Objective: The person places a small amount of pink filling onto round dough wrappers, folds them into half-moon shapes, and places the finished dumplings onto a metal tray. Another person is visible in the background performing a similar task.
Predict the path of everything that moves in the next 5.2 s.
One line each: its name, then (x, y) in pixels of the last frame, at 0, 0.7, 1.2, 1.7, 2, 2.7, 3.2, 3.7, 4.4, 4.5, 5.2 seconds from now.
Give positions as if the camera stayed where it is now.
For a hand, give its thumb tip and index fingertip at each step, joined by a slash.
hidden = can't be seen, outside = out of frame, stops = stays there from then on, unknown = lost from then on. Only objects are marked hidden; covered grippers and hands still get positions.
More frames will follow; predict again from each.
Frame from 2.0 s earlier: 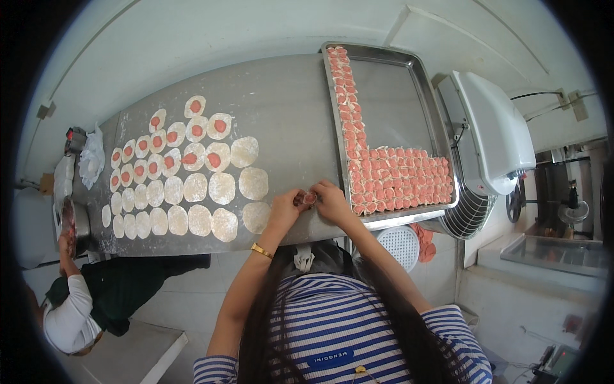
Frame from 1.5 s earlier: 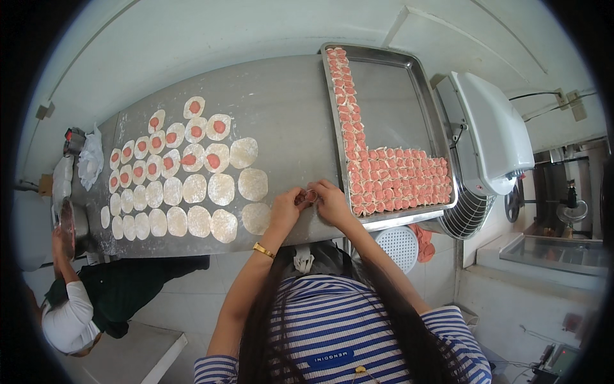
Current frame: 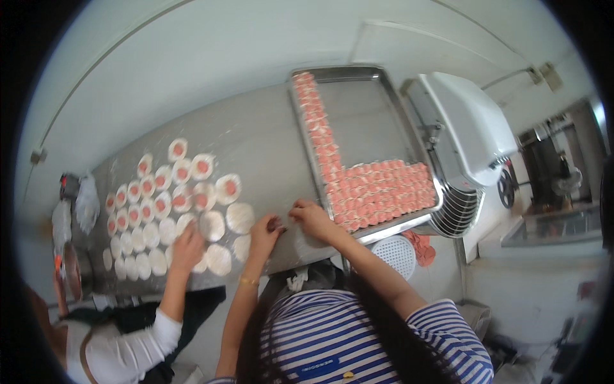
dumpling with pink filling: (294, 216) (393, 154) (394, 159) (394, 158) hidden hidden hidden hidden hidden hidden hidden
dumpling wrapper with pink filling: (202, 166) (202, 166) (202, 166) (202, 166) (202, 166) (202, 168) (270, 182) (286, 205) (284, 212) (283, 212) (284, 207)
left hand: (281, 229)/(277, 218) (284, 250)/(281, 240) (296, 253)/(293, 243) (298, 253)/(295, 243) (256, 233)/(253, 228) (231, 231)/(228, 225) (262, 224)/(259, 217) (278, 210)/(272, 208) (277, 222)/(272, 207) (276, 222)/(272, 207) (276, 215)/(275, 211)
right hand: (304, 219)/(292, 212) (398, 157)/(393, 151) (400, 162)/(391, 156) (401, 162)/(393, 157) (385, 151)/(374, 140) (224, 181)/(216, 171) (290, 207)/(286, 191) (303, 205)/(303, 200) (297, 207)/(296, 199) (296, 208)/(295, 199) (291, 208)/(290, 200)

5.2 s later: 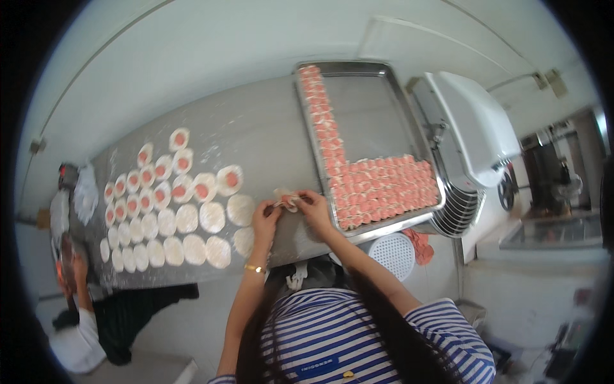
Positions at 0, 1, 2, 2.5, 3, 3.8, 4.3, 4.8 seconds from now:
dumpling wrapper with pink filling: (287, 200) (287, 213) (292, 216) (292, 217) (291, 215) (287, 216) (287, 214) (296, 213)
left hand: (278, 208)/(277, 204) (284, 221)/(281, 216) (288, 222)/(284, 218) (292, 223)/(288, 212) (293, 222)/(286, 217) (290, 222)/(285, 214) (287, 221)/(283, 213) (228, 195)/(221, 198)
right hand: (294, 202)/(293, 194) (298, 212)/(291, 202) (302, 216)/(299, 210) (300, 217)/(295, 212) stops

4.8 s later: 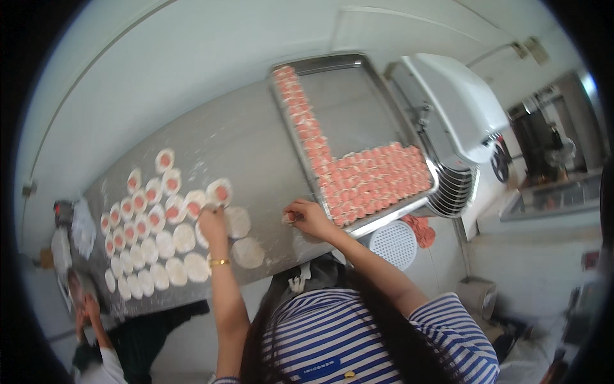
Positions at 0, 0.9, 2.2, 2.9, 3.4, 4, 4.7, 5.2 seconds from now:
dumpling wrapper with pink filling: (289, 218) (394, 142) hidden hidden hidden hidden hidden hidden
round dumpling wrapper: (220, 193) (218, 198) (292, 214) (284, 223) (281, 223) (271, 217) (282, 224) (286, 225)
left hand: (221, 208)/(215, 212) (204, 210)/(208, 199) (275, 214)/(280, 211) (274, 231)/(272, 223) (278, 231)/(273, 221) (266, 222)/(265, 223) (275, 232)/(272, 228) (288, 229)/(280, 223)
right hand: (294, 220)/(286, 212) (399, 145)/(392, 141) (289, 196)/(284, 203) (292, 212)/(291, 206) (293, 224)/(286, 216) (284, 222)/(279, 210) (291, 224)/(281, 213) (293, 219)/(286, 215)

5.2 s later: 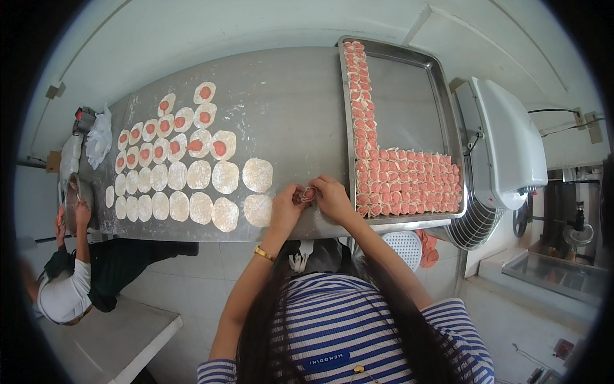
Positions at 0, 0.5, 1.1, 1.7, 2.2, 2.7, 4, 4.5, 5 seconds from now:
round dumpling wrapper: (308, 195) (311, 193) (309, 195) (309, 194) (300, 192) (451, 145) (442, 155) (437, 152) hidden
left hand: (307, 200)/(302, 192) (308, 202)/(305, 193) (309, 200)/(304, 193) (308, 200)/(305, 192) (296, 198)/(294, 188) (281, 210)/(281, 202) (299, 222)/(299, 211) (299, 220)/(300, 209) (296, 223)/(293, 213)
right hand: (317, 191)/(311, 185) (315, 194)/(311, 189) (317, 197)/(310, 187) (319, 195)/(313, 187) (311, 197)/(305, 188) (453, 147)/(450, 139) (447, 161)/(439, 160) (443, 157)/(432, 146) (447, 162)/(443, 159)

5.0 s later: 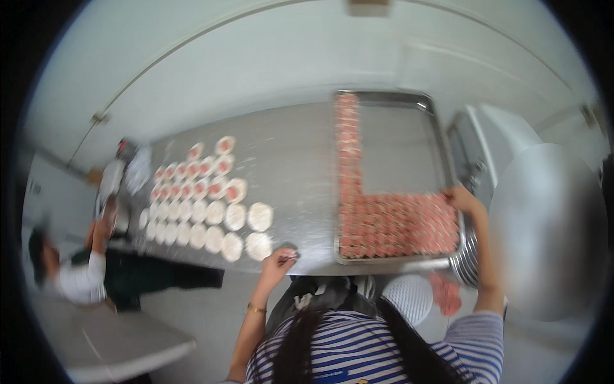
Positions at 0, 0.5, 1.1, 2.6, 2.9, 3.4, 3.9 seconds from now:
dumpling wrapper with pink filling: (196, 152) (196, 152) (206, 154) (293, 235) (289, 232) (299, 242) (301, 245)
left hand: (293, 261)/(292, 253) (202, 178)/(203, 179) (198, 155)/(199, 156) (286, 238)/(285, 235) (280, 238)/(278, 231) (293, 250)/(291, 245) (299, 250)/(297, 241)
right hand: (448, 202)/(445, 199) (445, 197)/(438, 181) (383, 254)/(379, 241) (299, 238)/(299, 231) (302, 239)/(301, 231) (307, 246)/(303, 234) (308, 246)/(303, 239)

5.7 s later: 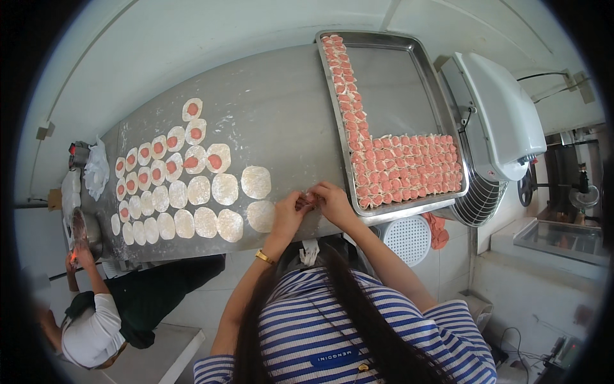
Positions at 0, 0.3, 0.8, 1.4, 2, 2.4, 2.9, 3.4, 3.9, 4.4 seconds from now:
dumpling wrapper with pink filling: (309, 198) (311, 191) (313, 190) (316, 188) (374, 138) (376, 125) (367, 128) (368, 128) (373, 125) hidden
dumpling wrapper with pink filling: (192, 109) (192, 109) (192, 109) (192, 109) (193, 110) (189, 108) (211, 158) (280, 186) (296, 192) (310, 187)
left hand: (310, 205)/(305, 196) (310, 199)/(305, 188) (311, 197)/(307, 187) (221, 133)/(220, 128) (181, 115)/(182, 118) (170, 116)/(176, 111) (189, 170)/(195, 158) (256, 191)/(264, 181) (274, 195)/(283, 188) (290, 189)/(297, 176)
right hand: (320, 201)/(312, 189) (321, 195)/(315, 184) (323, 193)/(314, 184) (321, 198)/(312, 184) (372, 146)/(375, 133) (376, 128)/(374, 122) (372, 133)/(364, 124) (369, 130)/(366, 124) (377, 125)/(367, 121) (362, 122)/(358, 117)

